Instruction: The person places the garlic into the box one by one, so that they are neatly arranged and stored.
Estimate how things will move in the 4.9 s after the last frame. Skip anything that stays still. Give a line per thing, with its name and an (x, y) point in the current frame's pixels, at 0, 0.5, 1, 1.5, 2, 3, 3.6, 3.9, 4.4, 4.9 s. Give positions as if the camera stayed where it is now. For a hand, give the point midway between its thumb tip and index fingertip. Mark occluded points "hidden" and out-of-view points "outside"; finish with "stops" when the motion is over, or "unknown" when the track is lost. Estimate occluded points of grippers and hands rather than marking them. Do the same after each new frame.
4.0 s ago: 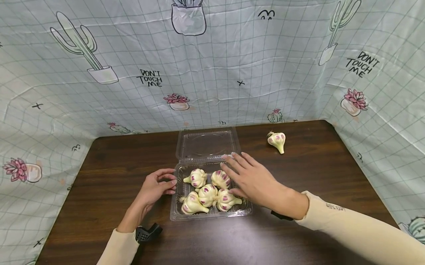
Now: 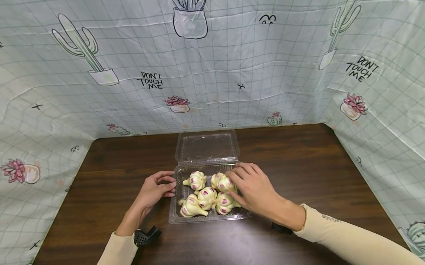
right hand: (228, 183) (235, 185) (236, 184) (237, 181) (244, 170) (246, 147) (243, 144) (242, 144) (240, 144) (238, 146)

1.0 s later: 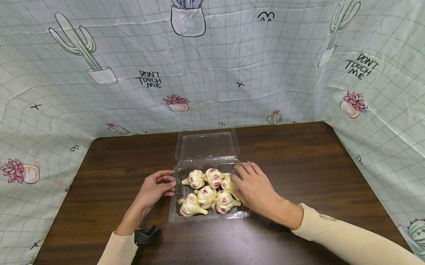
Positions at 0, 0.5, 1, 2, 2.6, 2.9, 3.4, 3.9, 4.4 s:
right hand: (236, 183) (237, 179) (243, 168) (246, 146) (242, 143) (242, 143) (240, 143) stops

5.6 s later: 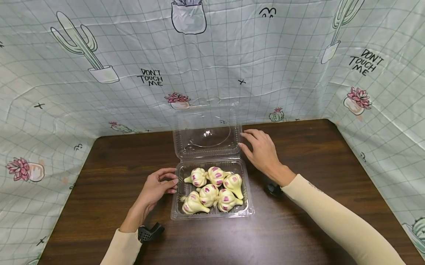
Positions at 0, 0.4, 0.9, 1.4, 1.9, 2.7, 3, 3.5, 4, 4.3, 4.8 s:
clear plastic clamshell box: (211, 169) (211, 170) (210, 173) (211, 179) (211, 184) (212, 187) (213, 187) (213, 187) (213, 186) stops
right hand: (241, 139) (241, 142) (243, 147) (247, 155) (248, 161) (248, 168) (246, 169) (248, 172) (252, 184) (253, 191) (253, 196)

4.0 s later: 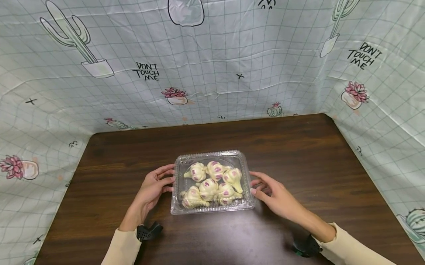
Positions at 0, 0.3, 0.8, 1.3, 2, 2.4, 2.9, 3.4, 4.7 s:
clear plastic clamshell box: (212, 182) (212, 180) (213, 179) (212, 178) (213, 179) (213, 178) (218, 169) (220, 164) (220, 164)
left hand: (177, 170) (178, 169) (179, 168) (177, 177) (179, 198) (181, 199) (186, 189) (189, 185) (190, 190)
right hand: (251, 180) (252, 186) (251, 191) (250, 193) (251, 194) (251, 194) (254, 184) (256, 178) (255, 184)

